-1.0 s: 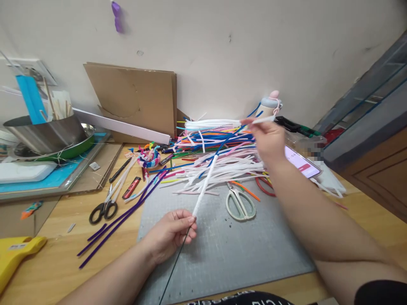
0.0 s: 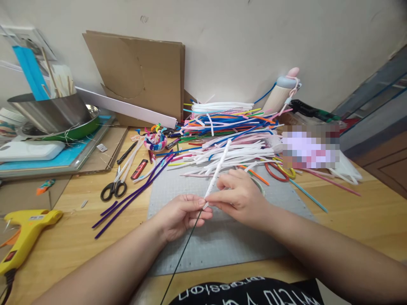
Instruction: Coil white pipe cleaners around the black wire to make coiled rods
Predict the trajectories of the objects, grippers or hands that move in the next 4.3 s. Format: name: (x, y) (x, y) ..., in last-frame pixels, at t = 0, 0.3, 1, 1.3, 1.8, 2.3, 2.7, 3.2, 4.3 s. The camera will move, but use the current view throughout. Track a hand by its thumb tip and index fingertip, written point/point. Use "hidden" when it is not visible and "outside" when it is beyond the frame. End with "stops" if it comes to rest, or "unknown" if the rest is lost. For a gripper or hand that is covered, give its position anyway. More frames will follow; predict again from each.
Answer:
black wire with white coil: (205, 199) (205, 199) (207, 201) (208, 205) (209, 210) (208, 202) (220, 228) (216, 215) (210, 208)
white pipe cleaner: (247, 169) (240, 172) (240, 173) (244, 174) (244, 173) (255, 173) (211, 155) (204, 183) (270, 228)
left hand: (207, 202)/(207, 205) (206, 204)/(208, 205) (209, 205)/(207, 209) (214, 208)/(210, 213) (212, 211)/(214, 217) (212, 207)/(211, 215) (226, 234)/(218, 249) (218, 224)/(219, 233) (215, 216)/(215, 224)
right hand: (212, 201)/(206, 200) (210, 202)/(206, 203) (213, 202)/(207, 203) (212, 209)/(211, 208) (212, 210)/(210, 208) (222, 209)/(218, 208) (215, 216)/(219, 224) unknown

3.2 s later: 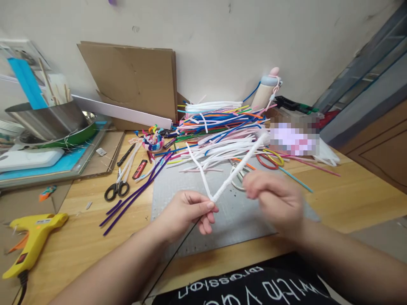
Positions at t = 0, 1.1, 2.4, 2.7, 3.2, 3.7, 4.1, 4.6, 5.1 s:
black wire with white coil: (215, 198) (209, 193) (219, 209) (222, 210) (222, 212) (213, 200) (214, 212) (212, 204) (217, 208)
white pipe cleaner: (202, 172) (260, 202) (203, 169) (217, 180) (219, 177) (219, 207) (247, 157) (218, 168) (203, 165)
left hand: (217, 205)/(218, 213) (214, 198)/(215, 206) (220, 215)/(222, 224) (222, 218)/(225, 228) (221, 220)/(221, 225) (217, 204)/(210, 211) (211, 217)/(212, 223) (205, 211)/(206, 214) (212, 213)/(211, 221)

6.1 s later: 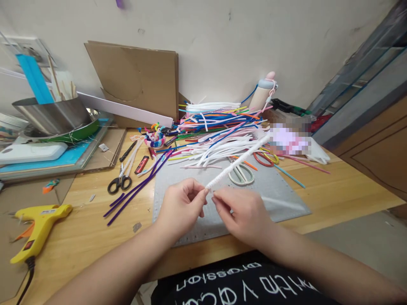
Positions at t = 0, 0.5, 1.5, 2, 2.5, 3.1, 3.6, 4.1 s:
black wire with white coil: (209, 187) (219, 205) (202, 178) (224, 208) (203, 176) (202, 175) (214, 195) (218, 192)
white pipe cleaner: (267, 200) (260, 163) (206, 193) (217, 195) (233, 188) (233, 187) (209, 185) (212, 198)
left hand: (209, 190)/(205, 198) (210, 211)/(208, 215) (199, 183)/(200, 187) (207, 209)/(216, 206) (194, 183)/(201, 181) (194, 182)/(198, 182) (202, 195)/(209, 195) (205, 196)/(217, 189)
right hand: (217, 201)/(216, 207) (220, 193)/(218, 200) (214, 206)/(209, 206) (216, 188)/(217, 196) (211, 201)/(213, 204) (218, 198)/(214, 200) (211, 178)/(211, 184) (210, 201)/(212, 210)

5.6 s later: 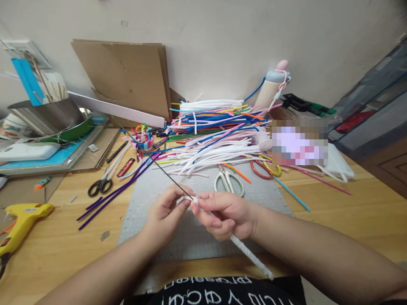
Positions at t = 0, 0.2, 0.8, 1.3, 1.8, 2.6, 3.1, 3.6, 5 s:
black wire with white coil: (196, 201) (196, 202) (192, 208) (195, 203) (195, 209) (192, 211) (192, 215) (197, 191) (202, 205)
white pipe cleaner: (182, 199) (183, 204) (192, 219) (214, 153) (194, 172) (140, 200) (188, 209) (163, 213) (189, 192)
left hand: (189, 199)/(192, 197) (190, 201)/(194, 206) (197, 221)/(192, 237) (163, 194)/(177, 204) (188, 209)/(194, 209) (183, 223)/(182, 229) (188, 211)/(187, 211) (195, 216)/(194, 219) (186, 191)/(182, 199)
right hand: (199, 202)/(197, 211) (200, 203)/(198, 213) (196, 213)/(195, 221) (195, 202)/(193, 215) (197, 210)/(197, 223) (197, 218)/(198, 228) (200, 214)/(191, 219) (207, 197)/(195, 189) (206, 208)/(200, 209)

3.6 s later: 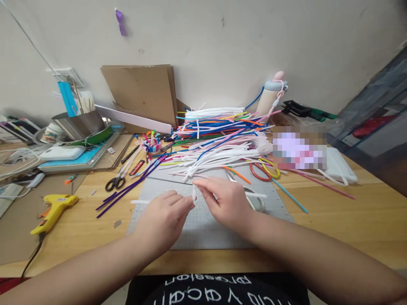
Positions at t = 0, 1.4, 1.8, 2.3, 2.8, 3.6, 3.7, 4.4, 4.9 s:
black wire with white coil: (194, 185) (197, 195) (196, 185) (196, 186) (191, 202) (191, 200) (193, 200) (190, 203) (192, 186)
white pipe cleaner: (165, 202) (188, 186) (193, 199) (194, 200) (173, 182) (166, 182) (173, 186) (166, 185) (193, 203)
left hand: (191, 205)/(191, 210) (186, 185)/(182, 193) (187, 202)/(188, 207) (194, 205)/(188, 218) (164, 176)/(166, 182) (158, 181)/(159, 185) (166, 185)/(162, 193) (159, 181)/(157, 189) (187, 210)/(180, 220)
right hand: (202, 190)/(192, 183) (200, 197)/(195, 198) (203, 188)/(195, 185) (204, 189)/(196, 183) (199, 197)/(193, 200) (200, 196)/(192, 200) (199, 197)/(192, 200) (200, 198)/(189, 203) (206, 188)/(191, 184)

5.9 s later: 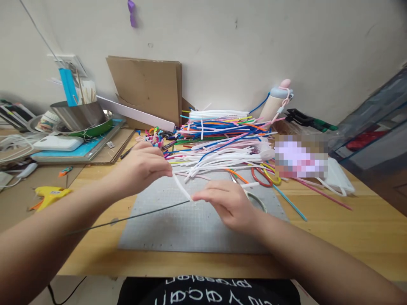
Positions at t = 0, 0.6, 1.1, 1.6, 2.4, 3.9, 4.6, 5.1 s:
black wire with white coil: (192, 200) (192, 197) (197, 186) (200, 184) (197, 192) (199, 182) (199, 179) (196, 197)
white pipe cleaner: (178, 182) (184, 186) (201, 197) (203, 200) (193, 187) (196, 194) (198, 190) (192, 194)
left hand: (172, 172)/(170, 178) (178, 180)/(178, 187) (197, 206)/(194, 214) (203, 210)/(197, 220) (188, 191)/(186, 199) (196, 200)/(191, 211) (198, 197)/(198, 209) (191, 188)/(192, 194)
right hand: (210, 197)/(192, 199) (209, 193)/(194, 196) (212, 188)/(197, 186) (210, 186)/(202, 185) (206, 188)/(200, 191) (211, 181)/(204, 182) (211, 179)/(204, 181) (204, 191)/(198, 195)

